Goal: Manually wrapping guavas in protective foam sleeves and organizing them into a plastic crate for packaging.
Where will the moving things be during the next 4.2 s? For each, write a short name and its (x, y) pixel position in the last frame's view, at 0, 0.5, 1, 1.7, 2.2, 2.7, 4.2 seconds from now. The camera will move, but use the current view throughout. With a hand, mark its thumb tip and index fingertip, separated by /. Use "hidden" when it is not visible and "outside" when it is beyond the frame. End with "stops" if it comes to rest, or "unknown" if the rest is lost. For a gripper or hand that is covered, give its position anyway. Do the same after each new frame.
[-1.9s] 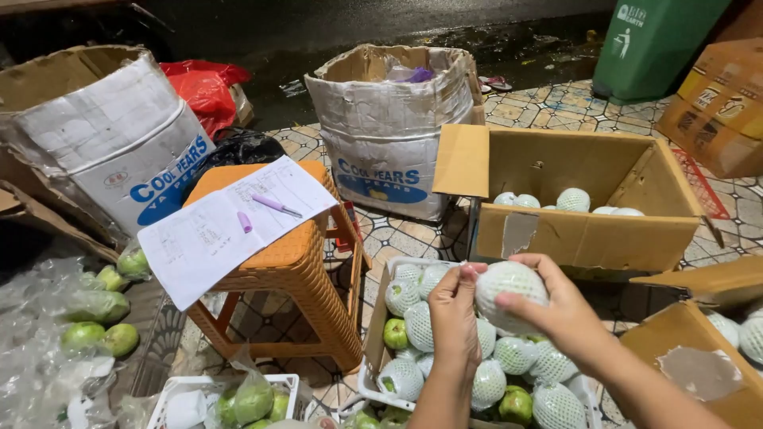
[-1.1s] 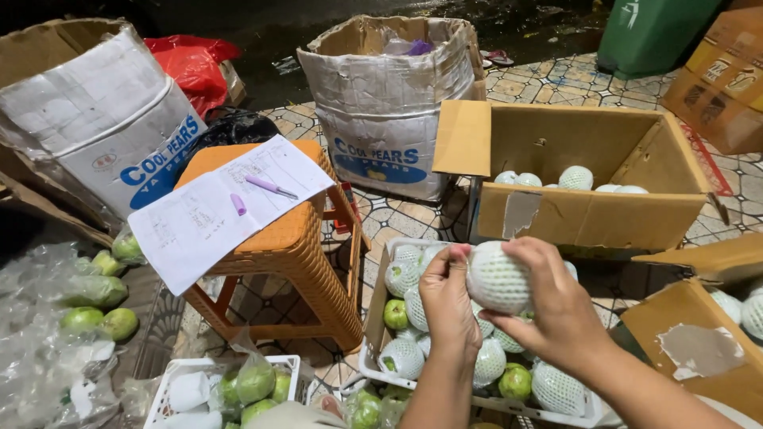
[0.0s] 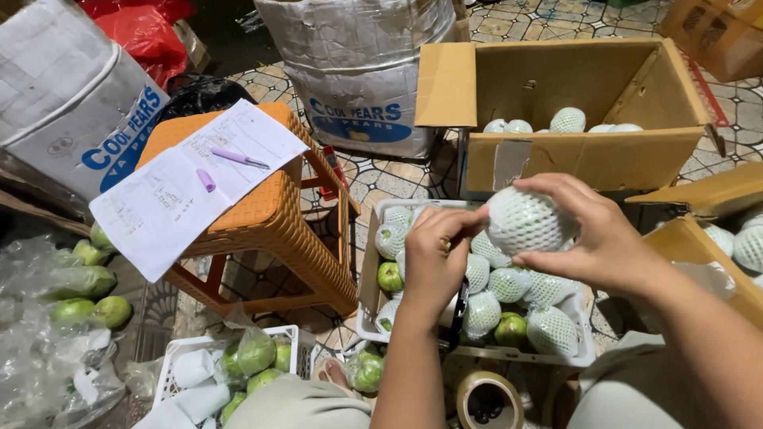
guava in white foam net and clear plastic: (526, 222) (530, 266) (473, 141) (413, 223) (407, 226) (418, 233) (432, 250)
left hand: (470, 233)/(484, 212) (504, 272)/(473, 255) (437, 103)/(464, 99) (387, 215)/(420, 196) (378, 217)/(413, 200) (390, 225)/(424, 206) (420, 241)/(430, 221)
right hand: (520, 265)/(516, 189) (543, 304)/(507, 235) (499, 251)/(507, 253) (446, 321)/(440, 326) (440, 340)/(437, 342) (439, 342)/(436, 351) (418, 363)/(423, 360)

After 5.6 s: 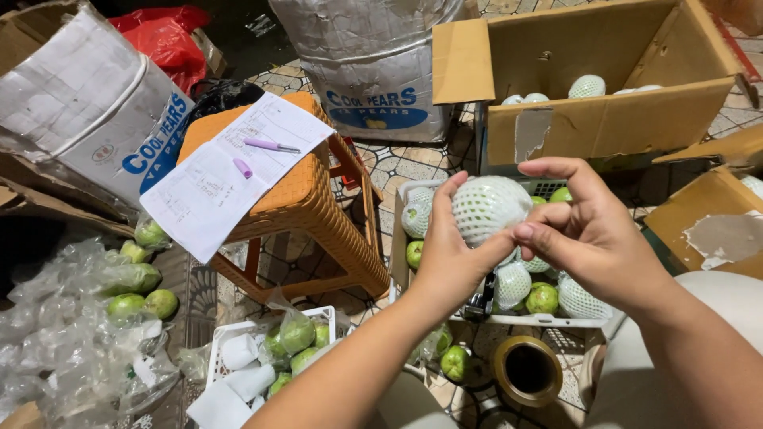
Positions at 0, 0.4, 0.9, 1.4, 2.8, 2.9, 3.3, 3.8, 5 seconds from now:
guava in white foam net and clear plastic: (491, 213) (493, 220) (520, 222) (476, 230) (458, 210) (459, 210) (471, 218) (485, 225) (535, 317)
left hand: (517, 236)/(464, 176) (507, 255)/(471, 181) (540, 294)/(477, 163) (451, 198)/(476, 202) (447, 201)/(435, 181) (452, 198)/(437, 181) (440, 192)/(465, 194) (455, 195)/(482, 202) (534, 289)/(549, 283)
right hand: (525, 230)/(522, 176) (519, 239)/(524, 193) (571, 239)/(487, 195) (523, 228)/(504, 190) (503, 206)/(495, 208) (501, 203)/(503, 207) (532, 224)/(526, 187) (526, 235)/(530, 221) (519, 264)/(517, 270)

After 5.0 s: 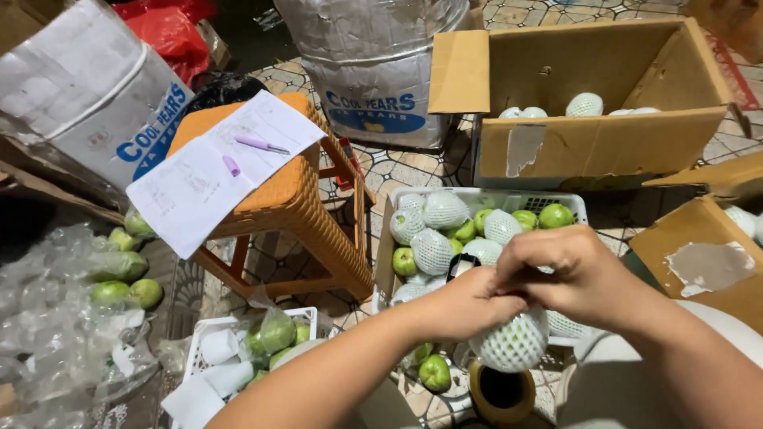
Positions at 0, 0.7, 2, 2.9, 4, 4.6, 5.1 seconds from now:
guava in white foam net and clear plastic: (510, 336) (475, 226) (490, 232) (443, 198) (437, 214) (444, 217) (446, 215)
left hand: (514, 307)/(529, 302) (428, 194)/(450, 188) (450, 225)/(451, 213) (415, 193)/(451, 181) (417, 211)/(458, 203) (425, 213)/(463, 205) (435, 217)/(437, 191)
right hand: (497, 283)/(494, 289) (451, 258)/(499, 201) (486, 275)/(485, 198) (467, 317)/(470, 343) (458, 328)/(456, 326) (457, 325)/(459, 344) (443, 332)/(437, 330)

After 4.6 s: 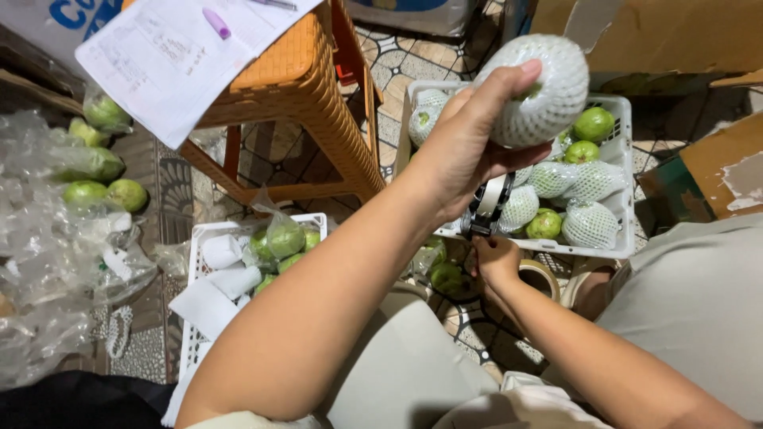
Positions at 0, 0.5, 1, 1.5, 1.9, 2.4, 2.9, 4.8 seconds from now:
left hand: (531, 75)/(548, 80) (545, 81)/(508, 61) (557, 100)/(519, 64) (585, 117)/(498, 39) (577, 126)/(487, 33) (568, 154)/(520, 18) (591, 128)/(501, 19) (506, 102)/(501, 83)
right hand: (475, 235)/(477, 254) (466, 242)/(459, 240) (623, 139)/(595, 152) (626, 127)/(597, 138) (601, 127)/(582, 129) (582, 133)/(586, 158) (563, 131)/(550, 158) (709, 19)/outside

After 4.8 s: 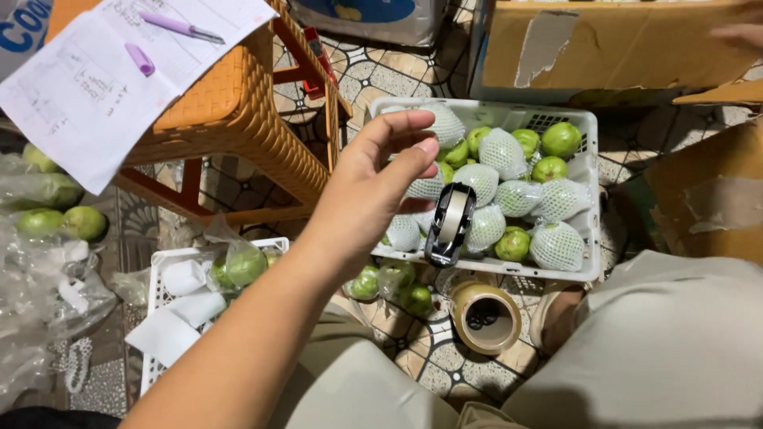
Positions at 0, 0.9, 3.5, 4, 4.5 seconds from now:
oval guava in white foam net and clear plastic: (502, 153) (529, 127) hidden hidden hidden
left hand: (432, 148)/(435, 122) (454, 157)/(456, 126) unknown
right hand: (674, 31)/(690, 9) (496, 143)/(534, 112) (580, 163)/(589, 124) (570, 162)/(588, 123) (547, 204)/(638, 68)

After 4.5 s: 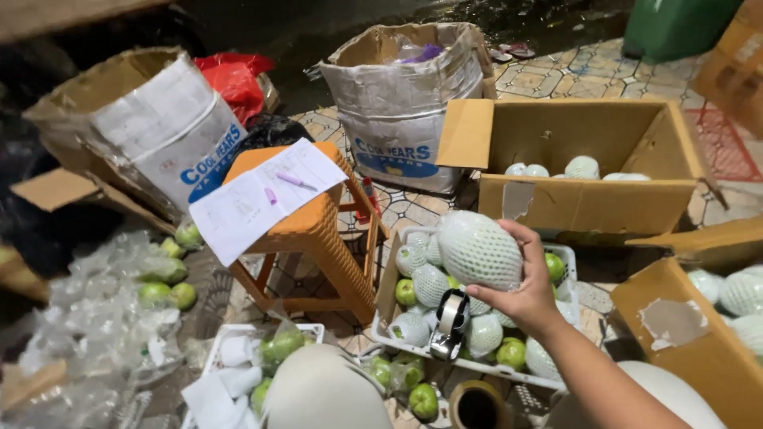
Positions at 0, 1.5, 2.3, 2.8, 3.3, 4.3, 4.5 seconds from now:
oval guava in white foam net and clear plastic: (479, 251) (477, 272) (457, 262) (459, 262) (464, 267) (506, 355) (493, 325)
left hand: (313, 394)/(325, 370) (454, 256)/(454, 251) (434, 250)/(436, 240) (441, 260)/(430, 242) (455, 270)/(439, 247) (503, 301)/(512, 300) (476, 275)/(495, 279)
right hand: (465, 295)/(508, 223) (542, 247)/(558, 243) (551, 247)/(543, 249) (524, 248)/(523, 255) (508, 260)/(515, 264) (486, 314)/(489, 319) (467, 303)/(463, 287)

